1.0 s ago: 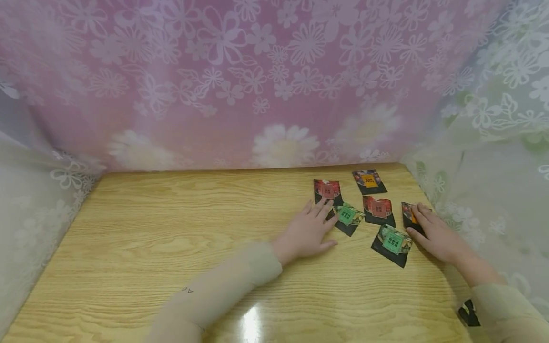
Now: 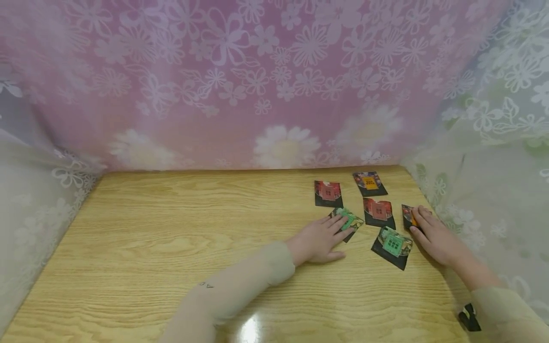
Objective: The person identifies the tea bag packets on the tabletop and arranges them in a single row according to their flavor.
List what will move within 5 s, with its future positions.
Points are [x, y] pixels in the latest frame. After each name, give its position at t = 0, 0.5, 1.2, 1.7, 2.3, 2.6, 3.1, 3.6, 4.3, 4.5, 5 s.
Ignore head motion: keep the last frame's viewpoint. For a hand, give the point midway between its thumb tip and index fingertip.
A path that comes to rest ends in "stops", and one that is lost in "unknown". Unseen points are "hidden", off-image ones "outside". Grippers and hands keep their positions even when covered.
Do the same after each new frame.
green tea bag packet: [345, 224] [316, 221] [273, 216] [227, 209] [183, 204] [171, 206] [167, 205] stops

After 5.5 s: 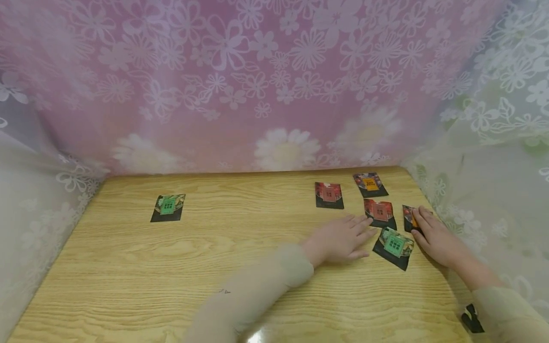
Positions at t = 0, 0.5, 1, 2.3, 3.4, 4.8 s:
green tea bag packet: [394, 248] [394, 248] hidden [342, 241] [265, 214] [210, 204]
left hand: [379, 241] [407, 259] unknown

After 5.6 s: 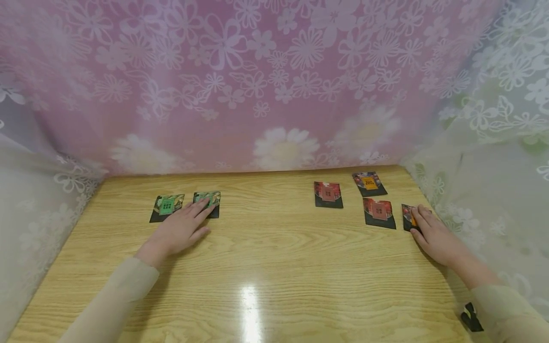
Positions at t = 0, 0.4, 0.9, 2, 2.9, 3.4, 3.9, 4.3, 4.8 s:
crimson tea bag packet: [328, 195] [328, 195] [328, 195] [328, 194] [315, 194] [309, 194] [293, 196] [280, 198] [266, 201]
left hand: [220, 216] [232, 213] [265, 204] [334, 202] unknown

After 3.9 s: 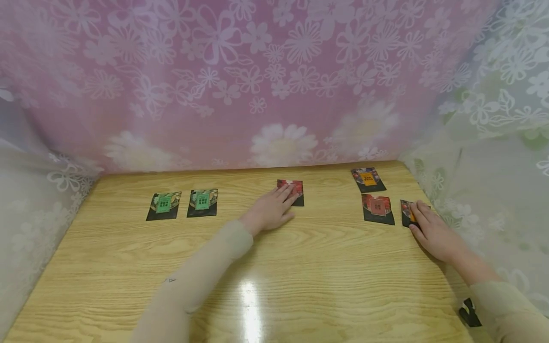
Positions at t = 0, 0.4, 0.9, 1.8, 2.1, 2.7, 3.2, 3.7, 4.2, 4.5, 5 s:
crimson tea bag packet: [291, 192] [278, 195] [264, 198] hidden hidden [241, 201] stops
red tea bag packet: [377, 209] [377, 209] [377, 209] [377, 209] [377, 209] [377, 209] [377, 209] [377, 209] [374, 209] [368, 208] [349, 205]
left hand: [304, 204] [291, 206] [277, 209] unknown

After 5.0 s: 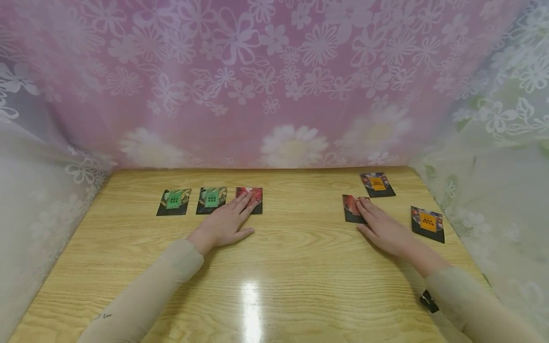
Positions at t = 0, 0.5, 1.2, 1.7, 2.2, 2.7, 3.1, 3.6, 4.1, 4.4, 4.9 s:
red tea bag packet: [358, 210] [331, 205] [304, 204] [295, 203] [287, 201] stops
right hand: [361, 213] [335, 210] [310, 210] unknown

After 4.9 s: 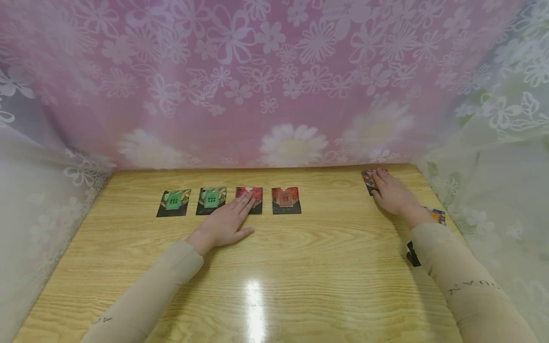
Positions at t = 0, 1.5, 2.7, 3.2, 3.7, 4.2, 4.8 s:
orange and purple tea bag packet: [377, 183] [349, 193] [318, 200] stops
right hand: [377, 182] [348, 193] [319, 199] [321, 199] [334, 196] [372, 197] [421, 205]

